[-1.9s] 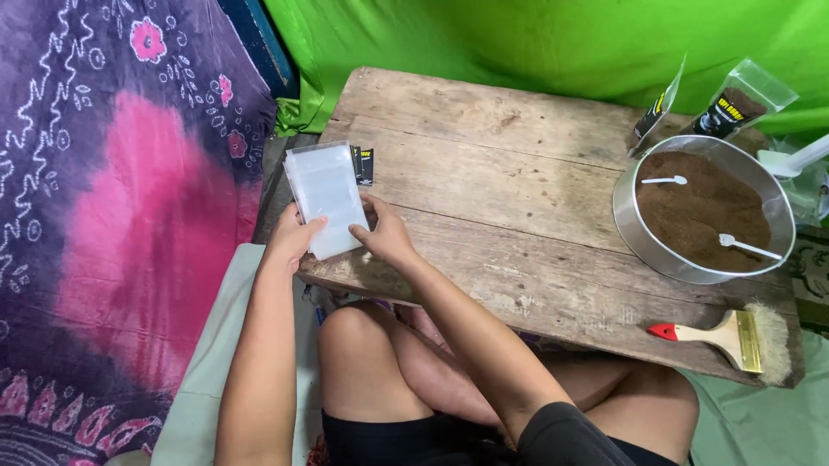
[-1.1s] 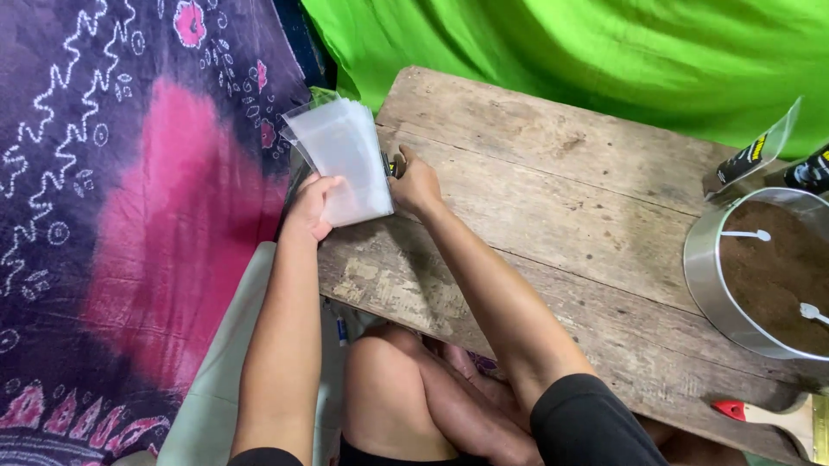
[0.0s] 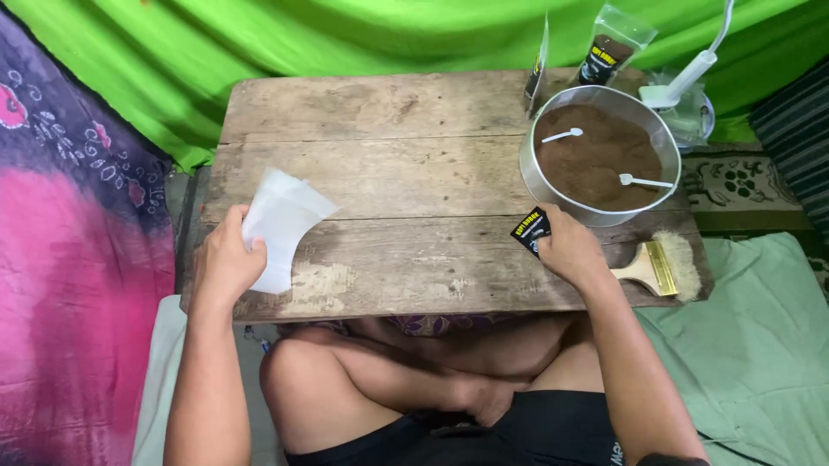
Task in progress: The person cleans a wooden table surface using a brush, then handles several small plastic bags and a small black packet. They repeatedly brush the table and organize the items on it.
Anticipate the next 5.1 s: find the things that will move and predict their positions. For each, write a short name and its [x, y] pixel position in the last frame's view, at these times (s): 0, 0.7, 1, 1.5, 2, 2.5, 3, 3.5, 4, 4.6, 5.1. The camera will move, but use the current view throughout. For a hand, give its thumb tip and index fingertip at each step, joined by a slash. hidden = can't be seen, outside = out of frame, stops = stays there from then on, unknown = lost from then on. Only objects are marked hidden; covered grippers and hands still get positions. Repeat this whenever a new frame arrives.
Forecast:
stack of clear plastic bags: [281, 228] [416, 224] [376, 232] [251, 251] [351, 242] [406, 249] [533, 255] [505, 253] [472, 254] [476, 254] [594, 246]
small black packets with yellow lettering: [532, 230] [570, 244] [570, 244] [570, 244] [554, 246] [558, 240] [572, 250] stops
paintbrush with red-tipped handle: [644, 268] [655, 271] [643, 279] [402, 216] [411, 217] stops
left hand: [259, 242]/[251, 220] [372, 239]/[377, 208] [343, 247]/[338, 217] [243, 270]/[216, 246] [329, 258]/[317, 234] [377, 266]/[364, 238] [462, 243]/[491, 225] [453, 257]/[476, 235] [444, 271]/[400, 219] [434, 268]/[425, 231] [547, 246]/[516, 205]
right hand: [549, 237]/[540, 208] [613, 264]/[606, 234] [645, 299]/[622, 278] [410, 242]/[392, 233] [587, 234]/[590, 225] [560, 249]/[572, 230] [524, 288]/[565, 209] [490, 270]/[525, 197] [491, 275]/[503, 218] [500, 272]/[508, 237] [620, 250]/[639, 231]

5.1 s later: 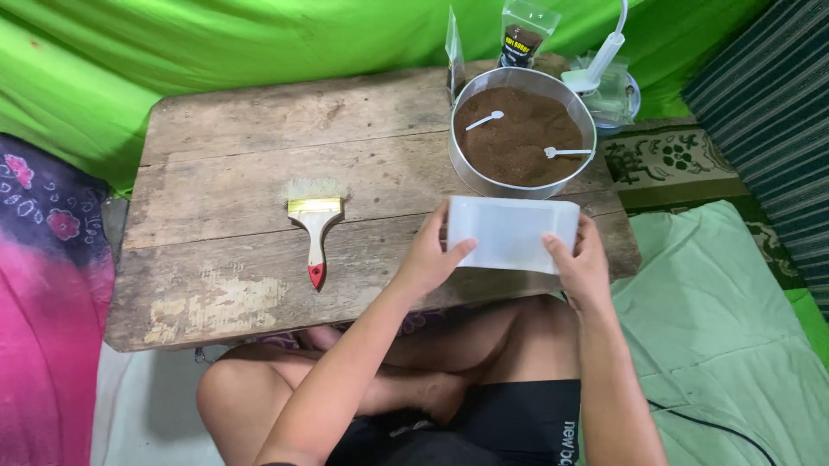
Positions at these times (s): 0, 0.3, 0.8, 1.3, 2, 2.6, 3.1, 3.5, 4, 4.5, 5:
stack of clear plastic bags: [512, 234] [537, 230] stops
paintbrush with red-tipped handle: [316, 221] [316, 221] [316, 221] [332, 281] [367, 281] [342, 304] [540, 397] [504, 354] [443, 321] [393, 294] [351, 271]
left hand: [474, 239]/[445, 202] [484, 227]/[465, 213] [341, 282]/[315, 255] [324, 292]/[311, 272] [380, 275]/[372, 275] [344, 310]/[333, 301] [260, 263]/[255, 259] [404, 285]/[399, 248] [139, 289]/[140, 272] [192, 282]/[192, 270] [199, 284]/[199, 275]
right hand: [548, 236]/[567, 216] [567, 239]/[592, 215] [423, 435]/[401, 423] [384, 296]/[377, 238] [446, 230]/[427, 224] [361, 327]/[351, 290] [522, 403]/[560, 385] [499, 354]/[518, 343] outside unknown

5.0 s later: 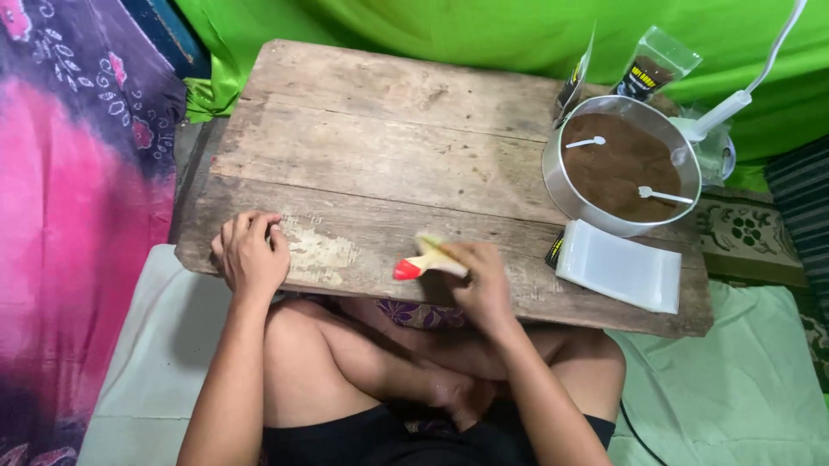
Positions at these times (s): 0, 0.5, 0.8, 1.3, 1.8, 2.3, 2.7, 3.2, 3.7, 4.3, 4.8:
paintbrush with red-tipped handle: [437, 260] [429, 201] [387, 220] [378, 239] [350, 237] [193, 222] [114, 195] [420, 232] [102, 158] [416, 247] [123, 268]
left hand: [276, 233]/[278, 224] [276, 229]/[279, 222] [275, 229]/[278, 223] [379, 243]/[359, 202] [367, 242]/[355, 229] [223, 215]/[210, 207] [146, 203]/[129, 216] [425, 235]/[416, 230] [131, 161]/[119, 167] [424, 251]/[412, 250] [145, 272]/[126, 273]
right hand: [444, 269]/[441, 247] [418, 222]/[419, 208] [391, 245]/[382, 216] [402, 262]/[400, 226] [463, 263]/[459, 245] [463, 267]/[459, 250] [465, 268]/[462, 251] [468, 267]/[463, 249] [469, 270]/[464, 253] [475, 267]/[466, 254] [463, 267]/[458, 251]

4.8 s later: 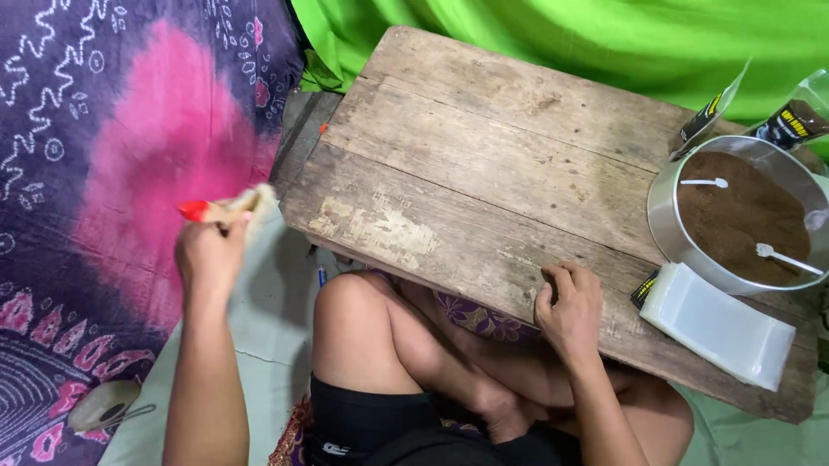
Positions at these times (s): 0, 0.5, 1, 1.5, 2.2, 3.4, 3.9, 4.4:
paintbrush with red-tipped handle: [234, 210] [524, 236] [359, 285] [517, 208] [467, 125] [585, 101] [423, 4] [441, 7]
left hand: [251, 218]/[236, 215] [400, 227]/[390, 190] [313, 182]/[313, 166] [525, 226]/[501, 227] [468, 138]/[459, 131] [589, 114]/[581, 114] [436, 18]/[430, 18] [451, 16]/[440, 16]
right hand: [545, 283]/[544, 265] [519, 263]/[520, 255] [382, 292]/[366, 269] [556, 251]/[569, 230] [543, 281]/[557, 251] [548, 290]/[564, 257] [545, 300]/[558, 266] [545, 301]/[560, 267]

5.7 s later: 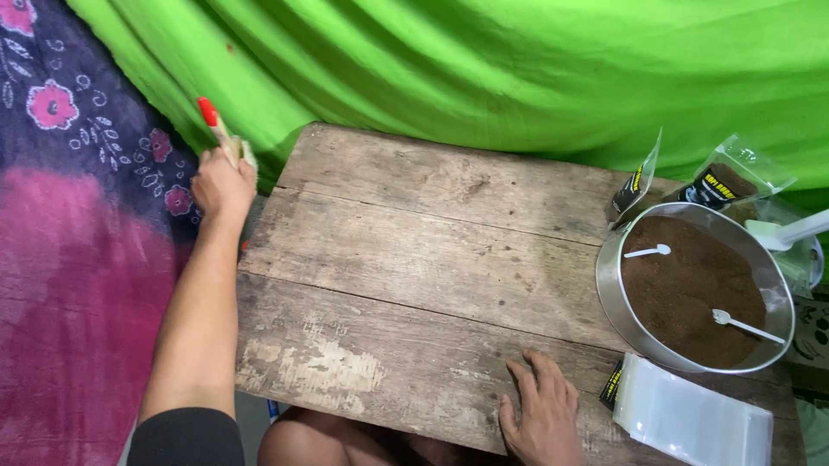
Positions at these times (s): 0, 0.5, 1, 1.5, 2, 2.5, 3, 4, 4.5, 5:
paintbrush with red-tipped handle: [231, 145] [498, 229] [185, 193] [487, 246] [210, 192] [474, 284] [217, 259] [219, 291] [377, 316] [291, 347]
left hand: [246, 162]/[234, 166] [498, 242]/[488, 238] [215, 198]/[203, 202] [488, 260]/[476, 252] [235, 200]/[217, 203] [477, 299]/[464, 294] [249, 270]/[230, 275] [255, 304]/[235, 309] [391, 331]/[372, 329] [317, 359]/[298, 362]
right hand: [503, 402]/[513, 364] [505, 405]/[515, 367] [502, 399]/[512, 364] [504, 400]/[515, 367] [501, 398]/[511, 363] [503, 400]/[514, 365] [502, 398]/[510, 363] [514, 395]/[518, 374] [526, 400]/[527, 364] [526, 404]/[526, 367]

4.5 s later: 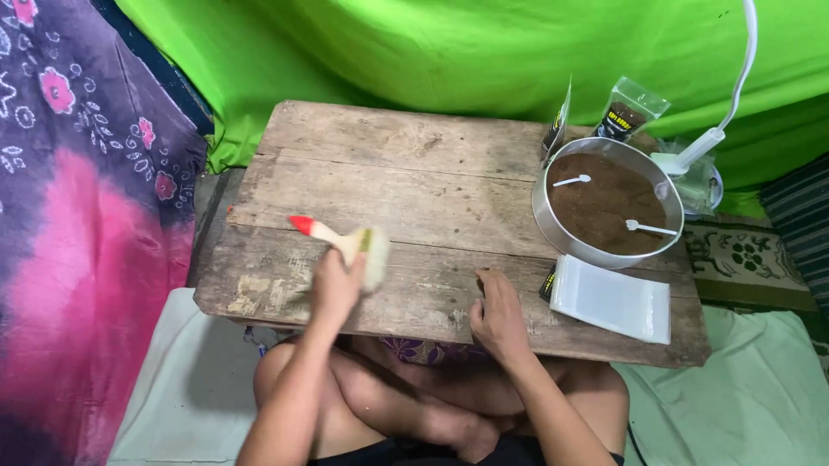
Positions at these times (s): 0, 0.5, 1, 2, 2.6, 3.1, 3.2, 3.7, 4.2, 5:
paintbrush with red-tipped handle: [348, 246] [275, 267] [299, 268] [500, 256] [463, 421] [490, 396] [523, 353] [428, 328] [400, 322] [435, 298]
left hand: [362, 255]/[346, 260] [298, 275]/[283, 282] [317, 282]/[298, 288] [273, 255]/[273, 243] [269, 259]/[256, 240] [268, 262]/[256, 242] [268, 262]/[256, 243] [270, 261]/[259, 244] [264, 262]/[254, 246] [263, 256]/[254, 243]
right hand: [479, 300]/[477, 270] [479, 302]/[476, 271] [479, 299]/[477, 270] [484, 271]/[489, 246] [460, 422]/[447, 410] [496, 403]/[482, 380] [506, 361]/[499, 340] [445, 323]/[427, 310] [412, 331]/[396, 317] [449, 305]/[436, 279]

